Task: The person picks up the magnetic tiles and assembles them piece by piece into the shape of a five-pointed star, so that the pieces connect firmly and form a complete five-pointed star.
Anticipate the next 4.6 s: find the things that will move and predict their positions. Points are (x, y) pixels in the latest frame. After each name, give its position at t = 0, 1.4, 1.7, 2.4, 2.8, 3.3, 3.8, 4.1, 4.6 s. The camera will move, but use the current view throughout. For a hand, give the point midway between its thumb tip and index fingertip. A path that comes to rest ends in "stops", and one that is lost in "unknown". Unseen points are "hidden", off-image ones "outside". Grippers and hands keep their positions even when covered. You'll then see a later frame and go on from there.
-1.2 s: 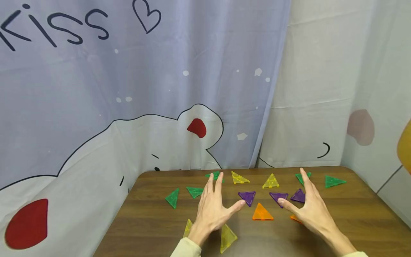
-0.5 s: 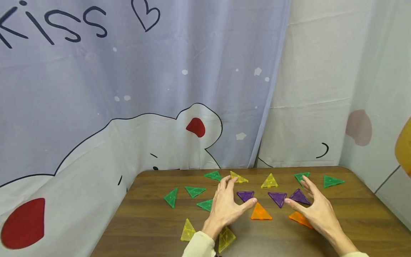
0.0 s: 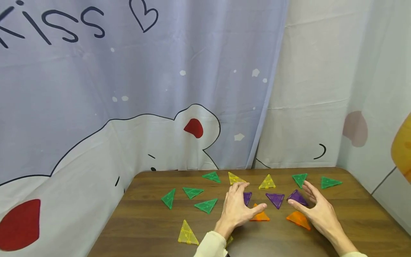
purple triangle tile: (297, 198) (296, 198) (296, 198) (296, 200) (294, 202) (290, 203) stops
left hand: (255, 192) (265, 198) (265, 199) (268, 197) (269, 198) (270, 198) (271, 198) (271, 198) (262, 199)
right hand: (294, 189) (292, 193) (290, 194) (288, 196) (283, 198) (279, 198) (280, 198) (281, 198) (292, 202)

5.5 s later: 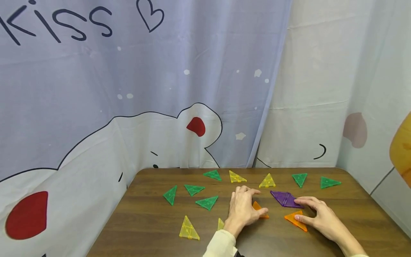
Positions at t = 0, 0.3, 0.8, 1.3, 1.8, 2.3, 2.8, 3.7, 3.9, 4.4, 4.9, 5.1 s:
purple triangle tile: (243, 189) (243, 189) (243, 189) (243, 189) (243, 189) (243, 189) (243, 189) (243, 189) (243, 189) (243, 189) (247, 196) (247, 197)
orange triangle tile: (259, 210) (259, 210) (260, 210) (262, 208) (263, 205) (265, 204) stops
left hand: (261, 200) (256, 202) (258, 210) (261, 207) (262, 205) (263, 201) (264, 200) (263, 200) (256, 193) (239, 195) stops
right hand: (289, 208) (290, 207) (289, 196) (284, 195) (283, 196) stops

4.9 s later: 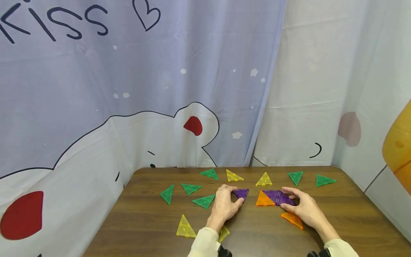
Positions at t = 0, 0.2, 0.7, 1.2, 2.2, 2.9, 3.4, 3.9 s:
purple triangle tile: (241, 193) (242, 194) (242, 197) (245, 205) (253, 211) (261, 209) stops
left hand: (237, 193) (236, 192) (238, 197) (241, 206) (249, 211) (256, 209) (257, 207) (258, 207)

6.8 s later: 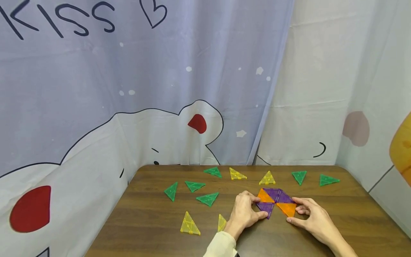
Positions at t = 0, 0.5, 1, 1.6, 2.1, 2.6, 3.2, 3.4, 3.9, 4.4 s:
left hand: (261, 205) (260, 205) (261, 205) (263, 182) (269, 177) (273, 177) (283, 179) (287, 180) (294, 181) (298, 186)
right hand: (285, 208) (284, 208) (285, 206) (303, 190) (319, 184) (321, 181) (322, 179) (322, 179) (321, 179) (321, 182)

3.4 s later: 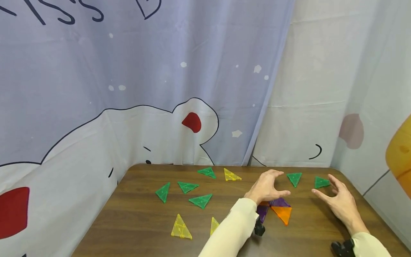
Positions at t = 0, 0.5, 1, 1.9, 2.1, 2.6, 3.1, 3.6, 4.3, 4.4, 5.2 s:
green triangle tile: (321, 182) (321, 182) (320, 183) (318, 188) (317, 188) (315, 189) (309, 190) (305, 189) stops
left hand: (283, 182) (290, 184) (293, 188) (289, 188) (289, 188) (288, 188) (288, 189) (290, 191) (290, 186) (289, 184) (245, 171)
right hand: (318, 181) (317, 182) (316, 185) (314, 186) (313, 186) (313, 186) (307, 187) (300, 189) (302, 187) (303, 186) (292, 176)

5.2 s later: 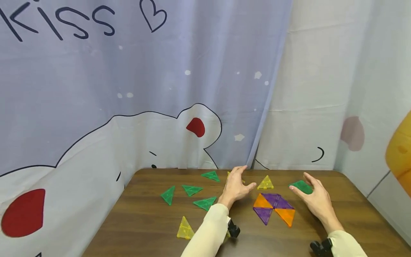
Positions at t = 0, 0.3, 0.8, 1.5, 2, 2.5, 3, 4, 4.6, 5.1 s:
yellow triangle tile: (229, 174) (229, 174) (229, 174) (236, 178) (240, 182) (243, 185) (244, 184) (251, 183) stops
yellow triangle tile: (266, 183) (266, 183) (266, 183) (266, 184) (265, 184) (264, 185) (264, 184) (259, 187) stops
left hand: (248, 174) (240, 174) (234, 178) (234, 184) (235, 185) (238, 185) (240, 184) (244, 187) stops
right hand: (294, 178) (285, 176) (272, 180) (265, 183) (264, 186) (264, 185) (263, 182) (258, 185) (258, 185) (257, 188)

